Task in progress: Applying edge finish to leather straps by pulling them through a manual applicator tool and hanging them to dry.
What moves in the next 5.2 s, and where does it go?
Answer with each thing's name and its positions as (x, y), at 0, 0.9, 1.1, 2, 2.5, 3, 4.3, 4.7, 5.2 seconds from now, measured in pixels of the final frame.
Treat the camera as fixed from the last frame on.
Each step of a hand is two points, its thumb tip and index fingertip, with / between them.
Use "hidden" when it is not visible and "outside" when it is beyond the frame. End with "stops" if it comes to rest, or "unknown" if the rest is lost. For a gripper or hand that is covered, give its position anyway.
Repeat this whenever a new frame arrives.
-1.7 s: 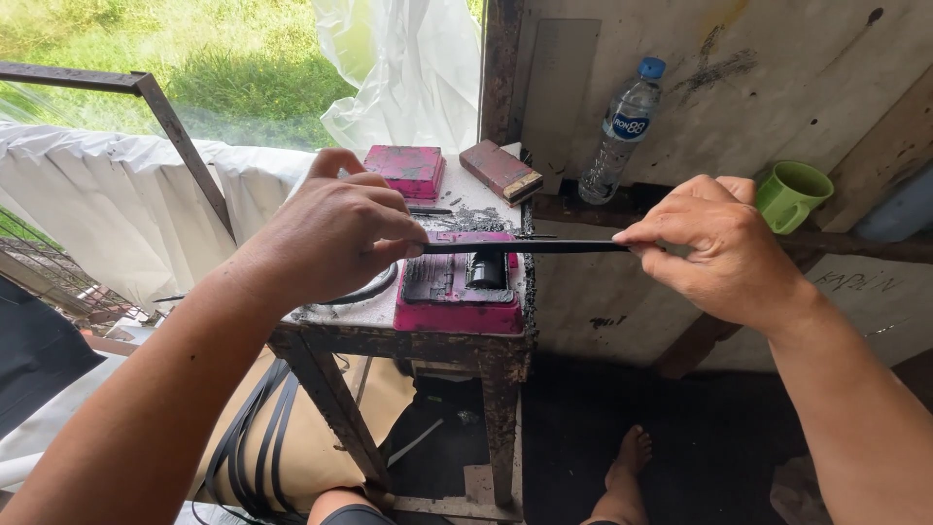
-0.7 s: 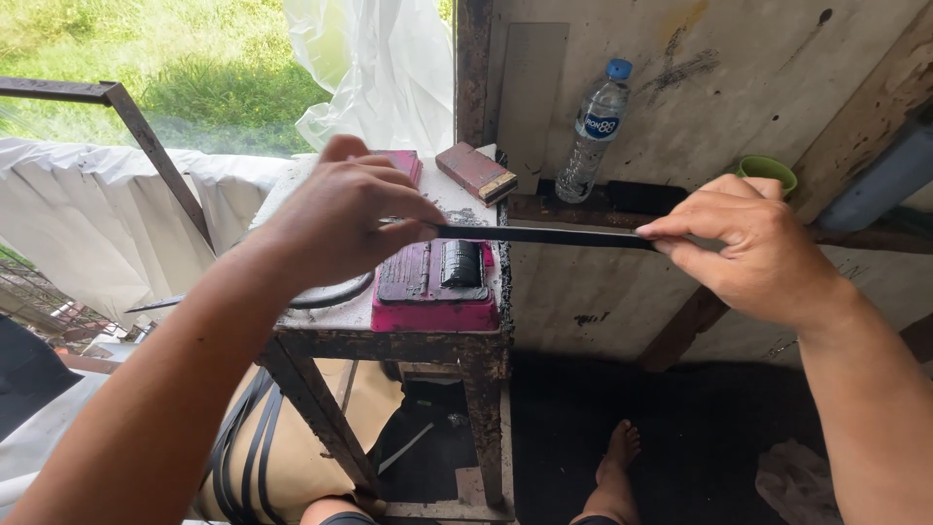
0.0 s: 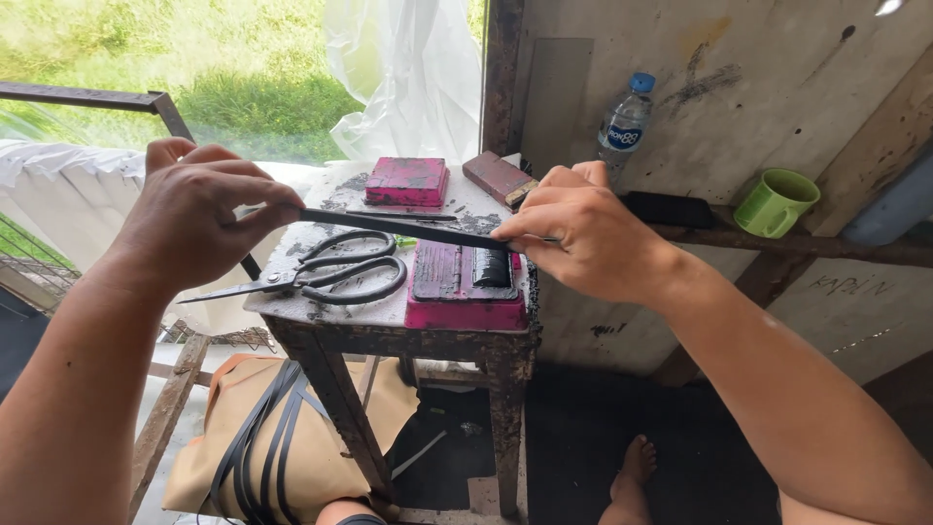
black leather strap: (372, 223) (403, 247) (439, 247) (553, 251) (551, 247) (505, 244) (514, 250) (552, 254) (555, 250)
left hand: (298, 215)/(302, 210) (337, 243)/(337, 244) (380, 243)/(373, 255) (510, 251)/(504, 253) (530, 242)/(520, 249) (464, 248)/(465, 243) (458, 251)/(456, 250) (505, 251)/(505, 248) (526, 243)/(526, 238)
right hand: (514, 249)/(498, 245) (547, 251)/(529, 255) (594, 251)/(572, 254) (711, 250)/(698, 249) (620, 246)/(601, 246) (569, 238)/(552, 240) (620, 247)/(601, 246) (661, 254)/(645, 248) (663, 266)/(630, 258)

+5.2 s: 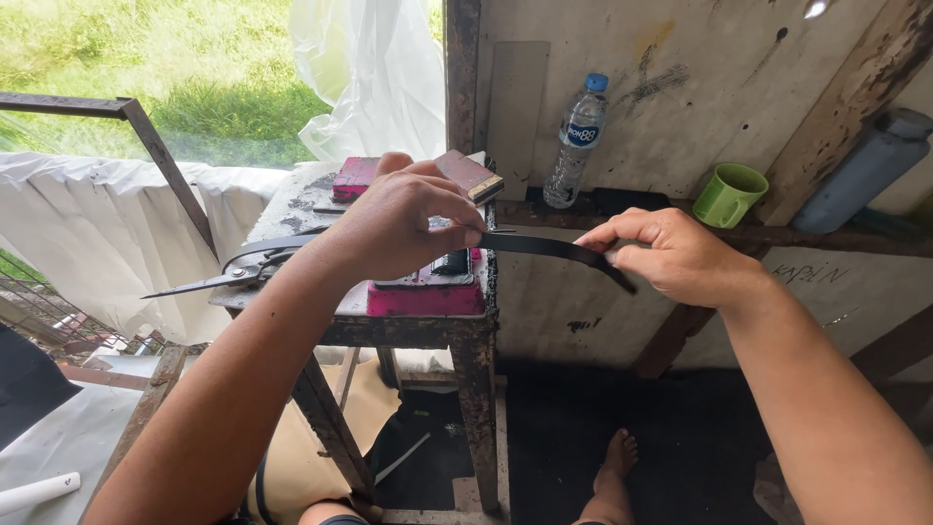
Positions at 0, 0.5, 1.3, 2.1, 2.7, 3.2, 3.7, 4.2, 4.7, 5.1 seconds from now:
black leather strap: (510, 244) (485, 242) (391, 241) (502, 244) (529, 242) (512, 242) (423, 238) (440, 241) (516, 242) (545, 246)
left hand: (479, 236)/(480, 233) (446, 242)/(441, 237) (323, 244)/(328, 236) (447, 244)/(445, 245) (481, 239)/(480, 238) (473, 242)/(469, 234) (344, 242)/(344, 233) (364, 243)/(368, 235) (440, 242)/(442, 237) (475, 239)/(474, 241)
right hand: (613, 257)/(583, 250) (556, 241)/(530, 235) (502, 237)/(478, 236) (619, 245)/(599, 241) (646, 246)/(608, 243) (569, 243)/(544, 236) (529, 236)/(508, 231) (547, 239)/(527, 237) (620, 240)/(602, 237) (650, 255)/(629, 246)

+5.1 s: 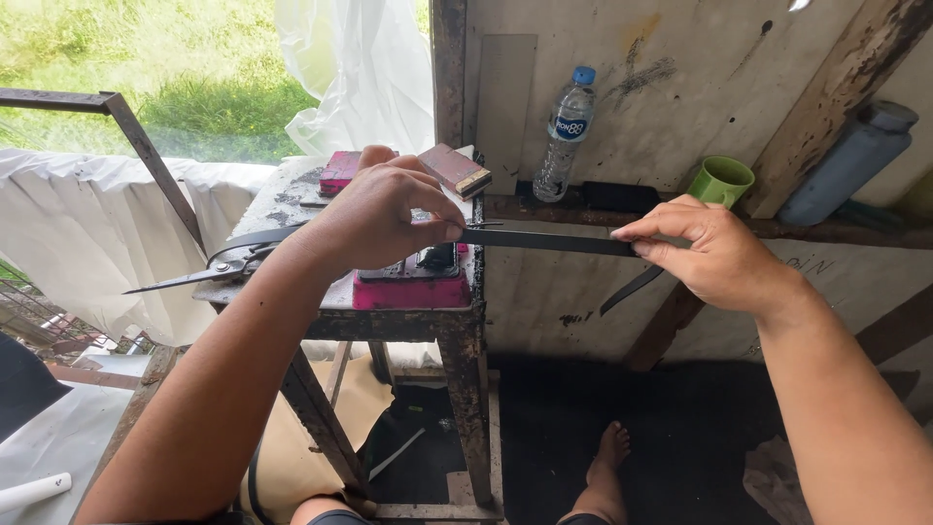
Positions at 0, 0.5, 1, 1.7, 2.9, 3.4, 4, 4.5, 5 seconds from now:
black leather strap: (532, 239) (538, 237) (486, 234) (427, 232) (538, 234) (534, 233) (441, 232) (446, 234) (508, 234)
left hand: (461, 233)/(461, 235) (498, 233)/(494, 225) (423, 239)/(419, 231) (344, 238)/(348, 228) (466, 228)/(466, 224) (500, 229)/(496, 223) (355, 237)/(358, 227) (355, 237)/(358, 231) (428, 236)/(428, 229)
right hand: (636, 247)/(616, 239) (620, 242)/(589, 236) (555, 232)/(534, 226) (521, 232)/(500, 229) (634, 242)/(609, 237) (576, 224)/(549, 223) (524, 230)/(506, 225) (520, 232)/(502, 228) (589, 233)/(573, 226)

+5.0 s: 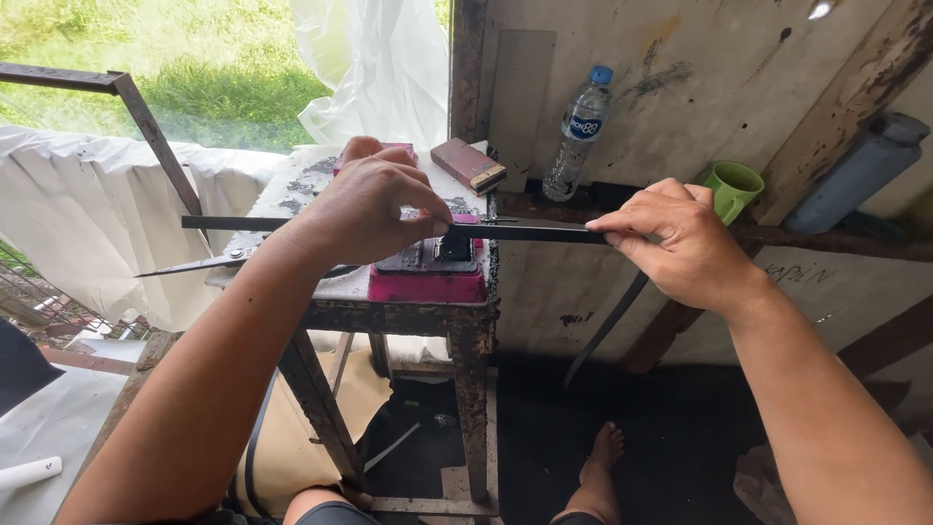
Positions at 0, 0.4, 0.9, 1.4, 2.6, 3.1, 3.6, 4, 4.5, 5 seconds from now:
black leather strap: (528, 233) (551, 234) (564, 231) (542, 235) (519, 232) (569, 237) (589, 238) (604, 236) (541, 228) (490, 226)
left hand: (447, 232)/(448, 225) (481, 227)/(477, 223) (501, 224)/(497, 219) (491, 227)/(485, 220) (408, 231)/(412, 223) (467, 225)/(464, 233) (495, 224)/(492, 225) (515, 221)/(511, 216) (437, 231)/(431, 223) (361, 222)/(361, 224)
right hand: (609, 235)/(593, 227) (633, 241)/(618, 234) (637, 233)/(613, 238) (582, 234)/(563, 226) (588, 231)/(569, 227) (634, 244)/(620, 237) (653, 247)/(634, 244) (637, 234)/(608, 237) (581, 230)/(564, 221) (536, 232)/(517, 223)

